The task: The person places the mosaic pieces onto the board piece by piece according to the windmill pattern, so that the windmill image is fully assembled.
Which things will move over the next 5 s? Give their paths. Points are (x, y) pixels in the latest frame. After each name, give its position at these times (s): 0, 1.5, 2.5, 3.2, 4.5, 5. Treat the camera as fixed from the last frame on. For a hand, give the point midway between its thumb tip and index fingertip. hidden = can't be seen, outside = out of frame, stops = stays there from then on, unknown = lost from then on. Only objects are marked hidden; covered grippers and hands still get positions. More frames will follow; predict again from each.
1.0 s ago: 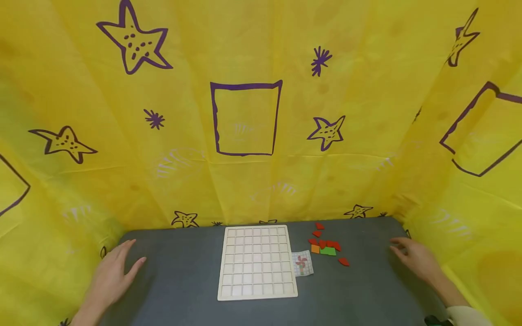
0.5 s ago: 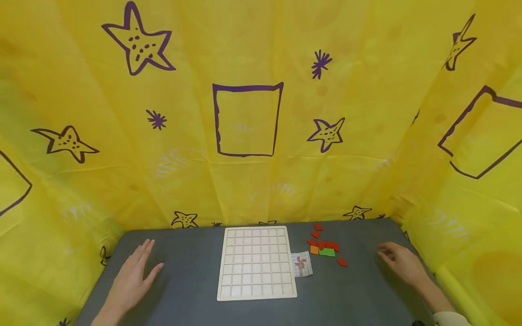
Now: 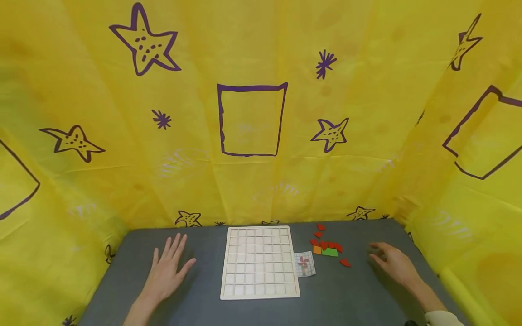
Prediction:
red quarter-circle mosaic piece: (346, 263) (346, 263) (344, 260) (344, 250) (307, 241) (286, 239)
left hand: (186, 249) (227, 259) (232, 261) stops
right hand: (370, 253) (342, 265) (341, 266) (342, 254) (303, 242) (283, 238)

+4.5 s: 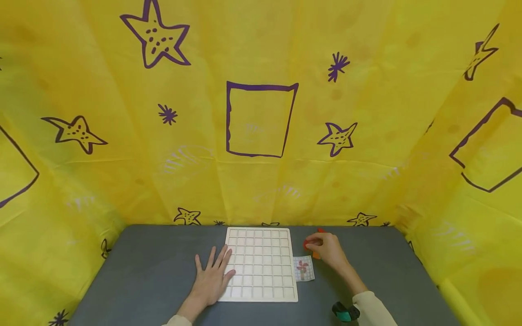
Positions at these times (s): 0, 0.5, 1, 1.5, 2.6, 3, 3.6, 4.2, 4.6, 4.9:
red quarter-circle mosaic piece: (308, 244) (287, 242) (273, 241) (265, 240) (258, 242) stops
right hand: (304, 246) (284, 241) (270, 241) (264, 238) (257, 243) (258, 237) (274, 227) (287, 232) (306, 233) (316, 237)

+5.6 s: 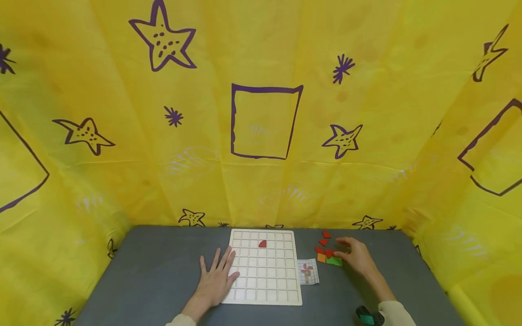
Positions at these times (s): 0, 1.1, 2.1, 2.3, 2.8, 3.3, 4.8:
red quarter-circle mosaic piece: (344, 257) (344, 257) (343, 253) (343, 253) (346, 247) (344, 246) (317, 239)
right hand: (334, 249) (341, 257) (341, 256) (340, 257) (342, 251) (341, 249) (315, 241)

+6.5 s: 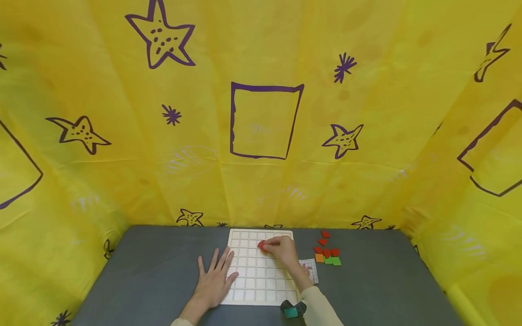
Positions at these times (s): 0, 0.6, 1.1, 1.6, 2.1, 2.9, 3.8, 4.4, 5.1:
right hand: (261, 248) (259, 250) (258, 251) (258, 251) (270, 243) (302, 242) (322, 247) (323, 254) (323, 253)

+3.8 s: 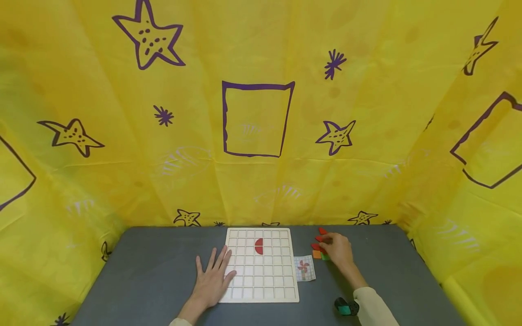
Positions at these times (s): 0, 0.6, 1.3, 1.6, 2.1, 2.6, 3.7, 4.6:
red quarter-circle mosaic piece: hidden (326, 246) (326, 245) (323, 242) (316, 240) (307, 238) (287, 244) (270, 250)
right hand: (319, 244) (320, 250) (320, 249) (316, 247) (310, 242) (302, 238) (282, 245) (268, 249)

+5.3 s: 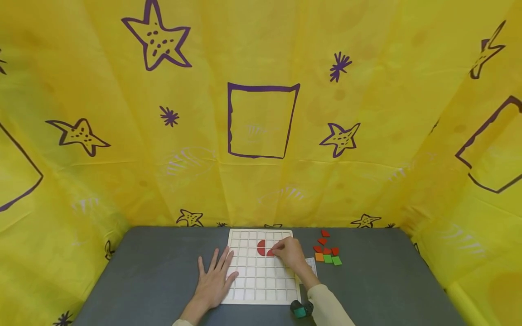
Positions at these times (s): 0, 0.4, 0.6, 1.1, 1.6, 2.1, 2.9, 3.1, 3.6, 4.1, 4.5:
red quarter-circle mosaic piece: (335, 252) (335, 252) (335, 252) (335, 252) hidden hidden (336, 250) (337, 249) (340, 246) (338, 244) (331, 240)
right hand: (269, 254) (271, 252) (275, 248) (291, 245) (307, 245) (322, 246) (333, 253) (334, 252) (339, 247) (336, 244) (330, 243)

